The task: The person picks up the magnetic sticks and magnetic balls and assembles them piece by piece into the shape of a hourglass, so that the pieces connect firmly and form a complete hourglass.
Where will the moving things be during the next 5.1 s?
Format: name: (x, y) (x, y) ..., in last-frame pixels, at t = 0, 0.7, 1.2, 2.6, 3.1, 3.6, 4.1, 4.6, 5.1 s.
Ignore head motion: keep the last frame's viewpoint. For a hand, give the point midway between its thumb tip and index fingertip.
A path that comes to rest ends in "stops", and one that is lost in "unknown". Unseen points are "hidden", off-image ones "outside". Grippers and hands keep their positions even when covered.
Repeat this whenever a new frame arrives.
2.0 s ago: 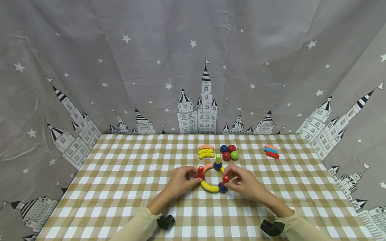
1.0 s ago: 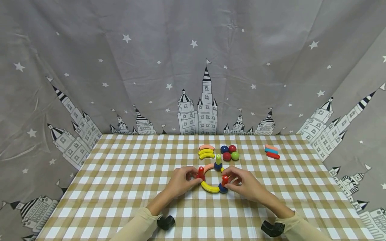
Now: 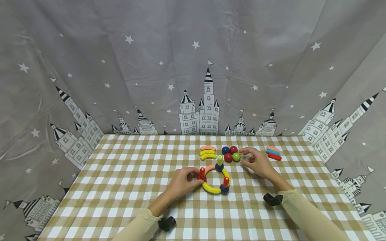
green magnetic ball: (236, 157) (236, 157) (237, 157) (231, 171) (228, 175) (228, 176) (222, 173) stops
right hand: (233, 156) (230, 157) (230, 157) (223, 171) (220, 176) (219, 179) (215, 179) (215, 178) (215, 173)

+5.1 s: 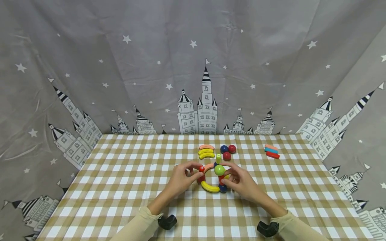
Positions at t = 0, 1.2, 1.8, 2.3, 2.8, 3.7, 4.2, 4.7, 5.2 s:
red magnetic stick: (221, 179) (215, 177) (214, 174) (214, 174) (219, 179) stops
green magnetic ball: (219, 170) (209, 168) (208, 168) (208, 167) (215, 167) stops
right hand: (213, 172) (208, 170) (202, 169) (201, 168) (206, 168) (207, 168) (206, 168) (209, 166) (216, 159)

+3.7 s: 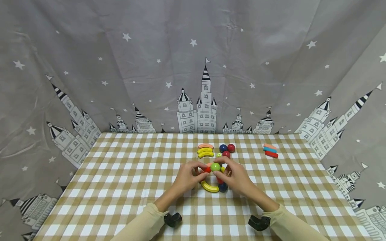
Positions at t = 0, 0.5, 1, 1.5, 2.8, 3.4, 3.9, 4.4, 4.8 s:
red magnetic stick: (220, 179) (219, 179) (218, 178) (218, 179) (216, 181) (211, 180) stops
left hand: (202, 171) (202, 171) (202, 170) (202, 170) (209, 168) stops
right hand: (207, 167) (205, 167) (208, 165) (215, 158) (217, 164) (217, 172) (215, 172) stops

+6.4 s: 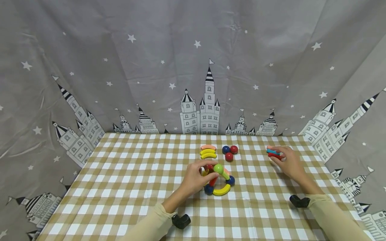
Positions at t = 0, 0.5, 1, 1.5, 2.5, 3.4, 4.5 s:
red magnetic stick: (274, 156) (275, 157) (273, 158) (272, 160) (251, 156) (220, 166) (218, 167)
right hand: (263, 153) (267, 157) (264, 158) (263, 159) (241, 157) (212, 166) (214, 164)

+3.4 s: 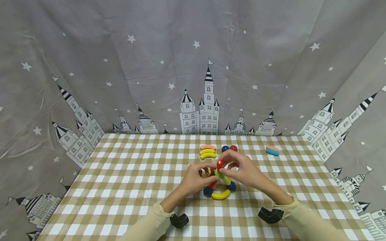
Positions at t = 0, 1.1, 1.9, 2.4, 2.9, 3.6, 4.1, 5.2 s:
light blue magnetic stick: (273, 153) (273, 153) (273, 153) (273, 153) (273, 152) (271, 156) (270, 158) (235, 160)
right hand: (212, 166) (213, 164) (247, 148) (262, 150) (263, 152) (261, 156) (259, 157) (227, 161)

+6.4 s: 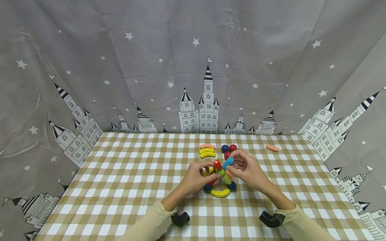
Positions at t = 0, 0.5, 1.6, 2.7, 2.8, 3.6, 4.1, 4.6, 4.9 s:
red magnetic ball: (227, 155) (227, 155) (229, 156) (230, 157) (231, 157) (239, 152) (236, 155) stops
right hand: (220, 163) (221, 162) (221, 156) (222, 160) (221, 161) (231, 152) (228, 156) (227, 157) (224, 159)

